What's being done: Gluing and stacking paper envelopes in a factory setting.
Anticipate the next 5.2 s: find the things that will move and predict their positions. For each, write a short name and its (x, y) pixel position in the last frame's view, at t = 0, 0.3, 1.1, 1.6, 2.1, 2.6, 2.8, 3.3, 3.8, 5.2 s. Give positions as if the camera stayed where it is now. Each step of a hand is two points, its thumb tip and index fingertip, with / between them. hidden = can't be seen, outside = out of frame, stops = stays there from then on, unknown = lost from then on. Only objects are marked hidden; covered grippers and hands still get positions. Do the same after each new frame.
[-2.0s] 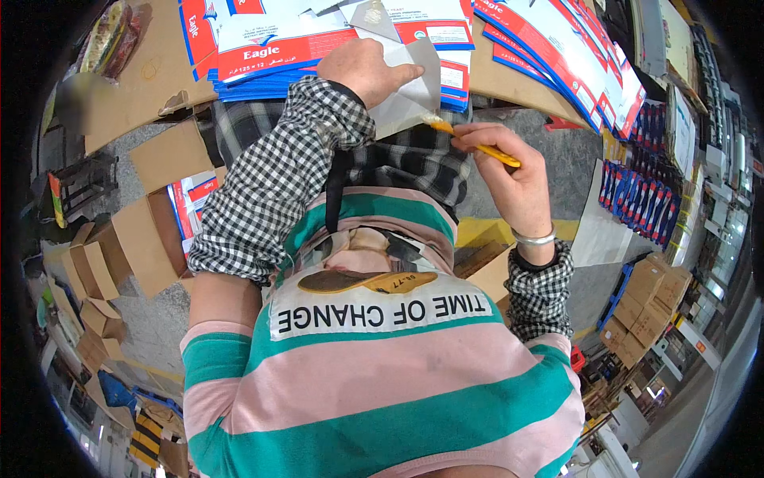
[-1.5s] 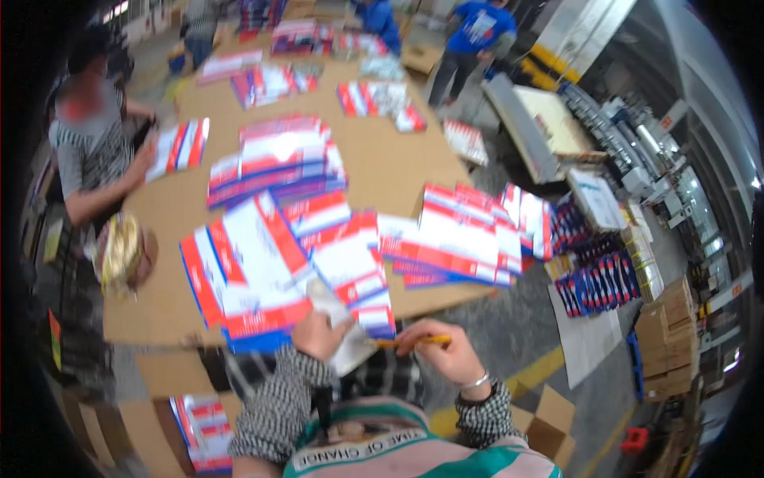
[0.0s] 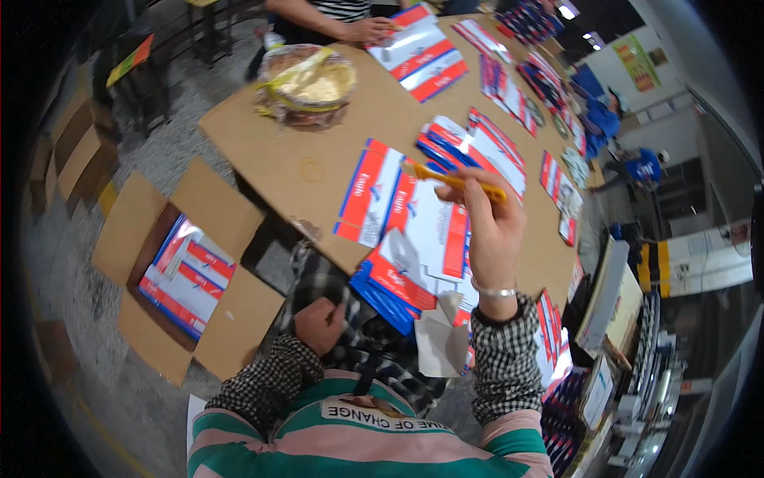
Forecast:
yellow glue brush: (454, 180) (342, 101) (287, 97) (298, 107) stops
red, white and blue Eagle paper envelope: (432, 261) (432, 261) (432, 261) (432, 261) (432, 261) (422, 254) (416, 249) (420, 252) (401, 272) (413, 265)
left hand: (343, 308)/(332, 316) (344, 309)/(332, 320) (336, 310)/(326, 321) (333, 302)/(320, 313) (387, 356)/(400, 324) (396, 345)/(410, 339) (376, 339)/(385, 335) (363, 315)/(380, 312) (302, 284)/(304, 254) (377, 286)/(382, 261)
right hand: (470, 182)/(459, 174) (348, 107)/(344, 97) (295, 138)/(291, 117) (532, 253)/(527, 247) (501, 319)/(493, 311) (485, 290)/(484, 278) (471, 271)/(477, 251) (477, 259)/(477, 243) (459, 305)/(467, 302) (428, 318)/(441, 312)

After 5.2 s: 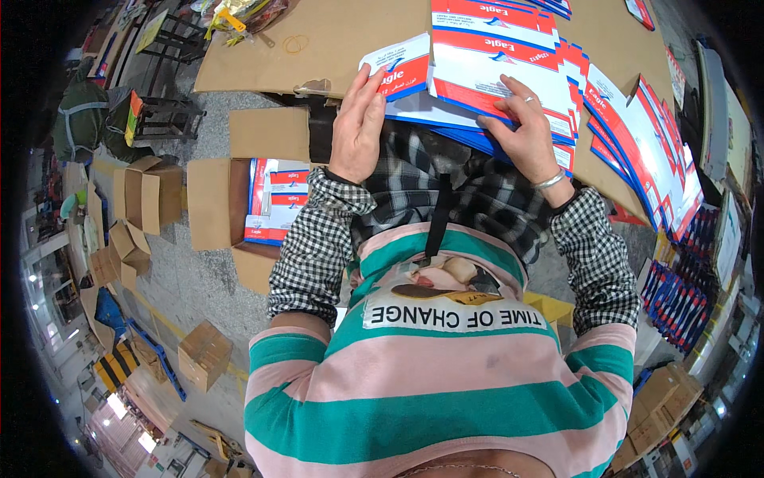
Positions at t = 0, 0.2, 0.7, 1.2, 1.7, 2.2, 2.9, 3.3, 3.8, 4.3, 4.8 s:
red, white and blue Eagle paper envelope: (466, 79) (467, 81) (467, 86) (458, 87) (464, 87) (459, 87) (463, 84) (467, 90) (471, 94) (472, 98) (462, 102)
left hand: (380, 97)/(383, 73) (370, 93)/(378, 73) (369, 95)/(370, 70) (349, 95)/(352, 80) (371, 106)/(373, 78) (350, 97)/(355, 84) (372, 102)/(371, 77) (394, 106)/(384, 84) (400, 110)/(385, 84) (400, 127)/(395, 94) (408, 110)/(411, 94)
right hand: (486, 120)/(500, 110) (486, 117)/(501, 108) (485, 116)/(501, 108) (484, 116)/(498, 108) (483, 114)/(499, 104) (481, 116)/(497, 105) (488, 113)/(502, 104) (487, 116)/(501, 107) (485, 126)/(500, 112) (490, 139)/(497, 117) (521, 134)/(530, 112)

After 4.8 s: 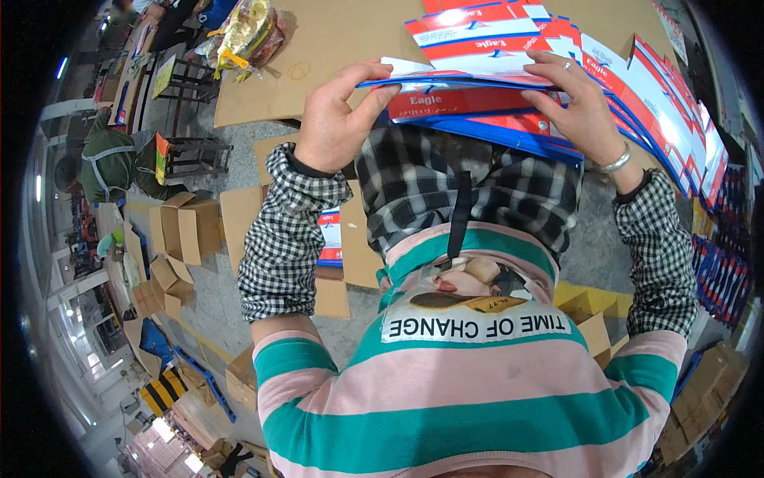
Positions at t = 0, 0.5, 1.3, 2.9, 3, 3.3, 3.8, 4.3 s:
red, white and blue Eagle paper envelope: (460, 80) (462, 63) (451, 82) (451, 65) (450, 63) (451, 59) (452, 59) (458, 60)
left hand: (388, 92)/(389, 75) (392, 76)/(392, 62) (407, 89)/(396, 82) (403, 60)/(411, 69) (403, 58)/(410, 67) (408, 46)/(412, 61) (399, 44)/(411, 55) (399, 52)/(418, 49)
right hand: (529, 96)/(532, 68) (507, 68)/(498, 39) (471, 86)/(478, 81) (468, 63)/(471, 57) (467, 60)/(471, 54) (467, 54)/(462, 43) (475, 51)/(471, 44) (477, 50)/(477, 44)

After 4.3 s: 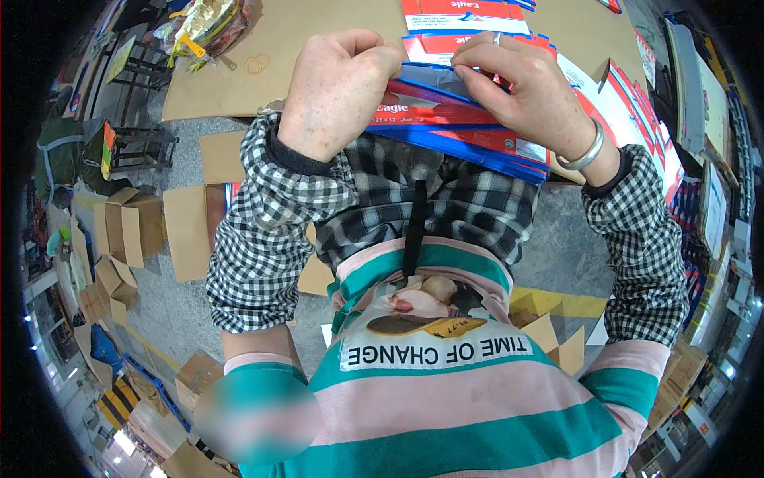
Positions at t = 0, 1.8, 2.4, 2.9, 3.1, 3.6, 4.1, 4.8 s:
red, white and blue Eagle paper envelope: (442, 81) (440, 60) (459, 62) (460, 73) (464, 76) (477, 85) (494, 90) (502, 95)
left hand: (385, 66)/(401, 64) (390, 41)/(382, 18) (403, 29)/(411, 11) (402, 36)/(409, 22) (412, 31)/(415, 32) (428, 41)/(425, 44) (422, 32)/(421, 39) (418, 34)/(421, 34)
right hand: (463, 74)/(463, 67) (457, 52)/(466, 51) (475, 43)/(483, 43) (475, 59)/(482, 54) (476, 54)/(474, 46) (483, 53)/(489, 50) (488, 49)/(489, 40) (497, 59)/(496, 50)

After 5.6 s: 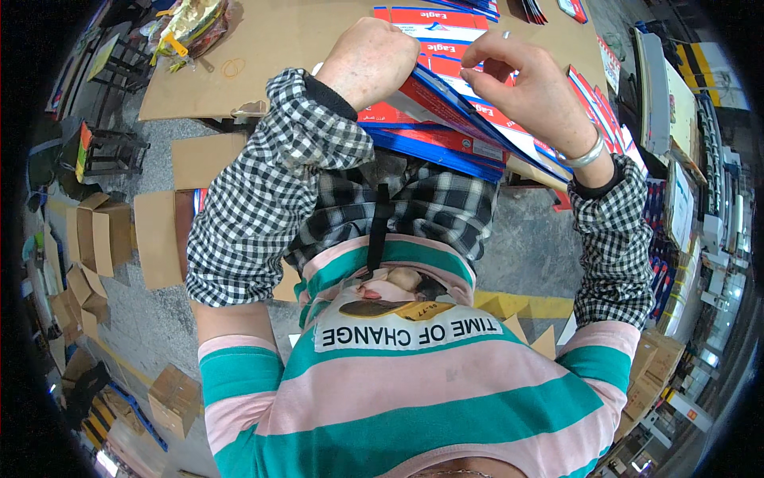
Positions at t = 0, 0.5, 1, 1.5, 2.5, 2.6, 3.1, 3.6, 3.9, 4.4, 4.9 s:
red, white and blue Eagle paper envelope: (460, 110) (461, 105) (470, 98) (469, 97) (479, 90) (477, 81) (482, 73) (490, 72) (484, 76) (473, 63) (460, 69)
left hand: (397, 56)/(393, 63) (399, 57)/(399, 57) (378, 60)/(393, 62) (368, 66)/(382, 69) (382, 90)/(397, 80) (389, 93)/(403, 78) (412, 93)/(420, 78) unknown
right hand: (469, 74)/(471, 65) (482, 72)/(483, 65) (524, 123)/(502, 130) (497, 101)/(462, 92) (463, 125)/(448, 110) (462, 134)/(444, 119) (455, 142)/(434, 116) (477, 141)/(440, 105) (562, 153)/(497, 92) (577, 147)/(509, 88) (569, 202)/(535, 165)

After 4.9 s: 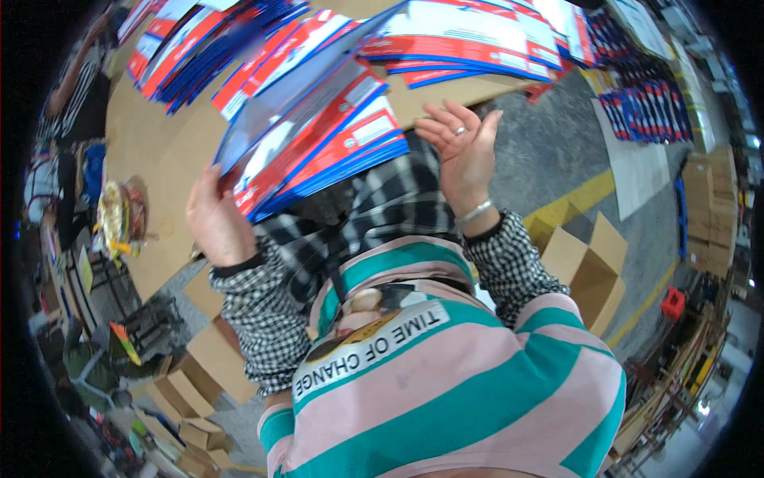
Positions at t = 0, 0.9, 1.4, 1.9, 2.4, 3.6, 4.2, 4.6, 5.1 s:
red, white and blue Eagle paper envelope: (298, 96) (292, 108) (281, 68) (306, 72) (316, 69) (328, 89) (329, 101) (319, 107) (311, 107)
left hand: (211, 169)/(218, 160) (230, 176)/(230, 161) (223, 147)/(220, 131) (246, 154)/(244, 137) (247, 149)/(243, 131) (233, 164)/(236, 144) (243, 161)/(246, 143) (256, 164)/(254, 145) (253, 164)/(251, 146)
right hand: (497, 111)/(443, 102) (494, 99)/(481, 97) (272, 98)/(246, 122) (283, 72)/(234, 133) (296, 68)/(231, 135) (293, 116)/(289, 87) (289, 113)/(292, 78) (299, 86)/(309, 29) (332, 70)/(330, 23)

